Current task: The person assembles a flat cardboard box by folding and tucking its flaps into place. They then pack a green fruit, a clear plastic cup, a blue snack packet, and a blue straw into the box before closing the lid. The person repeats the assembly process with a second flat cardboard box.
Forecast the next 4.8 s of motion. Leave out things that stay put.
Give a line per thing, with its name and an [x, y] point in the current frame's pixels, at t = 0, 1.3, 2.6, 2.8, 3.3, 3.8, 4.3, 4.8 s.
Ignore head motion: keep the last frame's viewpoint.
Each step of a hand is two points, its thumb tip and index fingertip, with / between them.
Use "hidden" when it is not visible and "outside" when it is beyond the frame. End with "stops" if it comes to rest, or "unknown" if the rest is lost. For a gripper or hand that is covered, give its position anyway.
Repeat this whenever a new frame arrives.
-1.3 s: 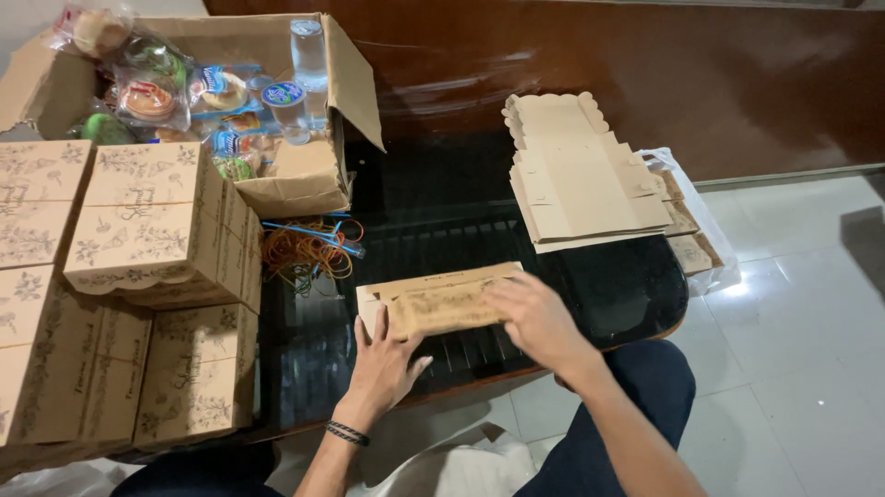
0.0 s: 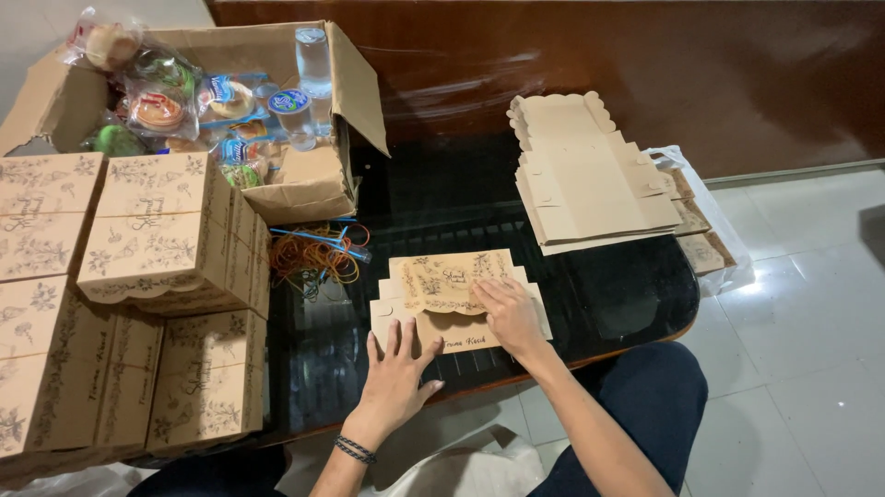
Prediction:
flat printed cardboard snack box: [459, 304] [456, 306] [455, 312] [456, 312] [451, 313] [451, 309] [448, 303] [440, 274]
left hand: [440, 380]/[439, 340] [436, 353]/[432, 324] [444, 347]/[428, 307] [443, 348]/[428, 313] [444, 348]/[430, 312] [440, 338]/[425, 307] [418, 291]/[418, 284] [424, 254]/[423, 229]
right hand: [493, 304]/[474, 284] [454, 332]/[455, 304] [411, 298]/[420, 261] [437, 294]/[450, 256] [508, 301]/[520, 257] [485, 331]/[502, 288] [500, 310]/[518, 271] [501, 315]/[510, 269]

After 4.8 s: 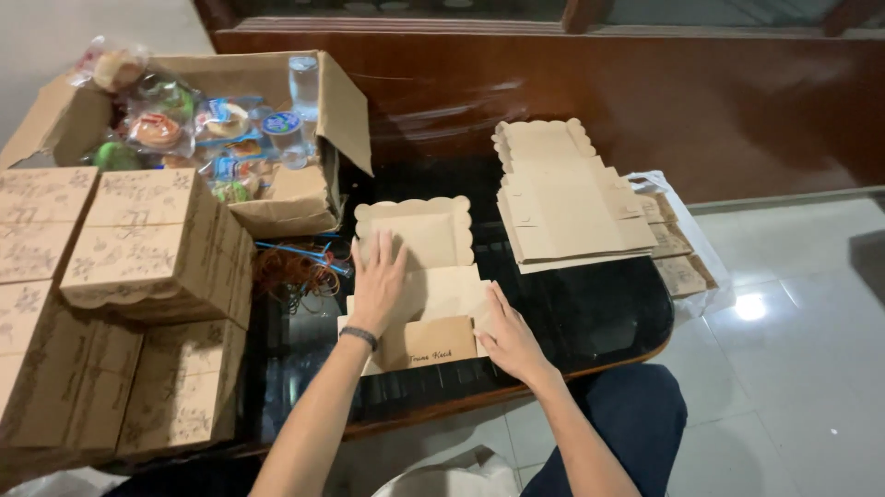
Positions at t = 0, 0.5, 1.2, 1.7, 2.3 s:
flat printed cardboard snack box: [419, 291] [417, 301] [422, 297] [422, 295] [416, 309]
left hand: [405, 272]/[404, 247] [404, 295]/[401, 270] [400, 290]/[395, 269] [392, 282]/[390, 262] [466, 338]/[439, 354]
right hand: [477, 333]/[487, 289] [473, 335]/[497, 293] [475, 323]/[510, 288] [488, 315]/[494, 326] [486, 314]/[484, 308]

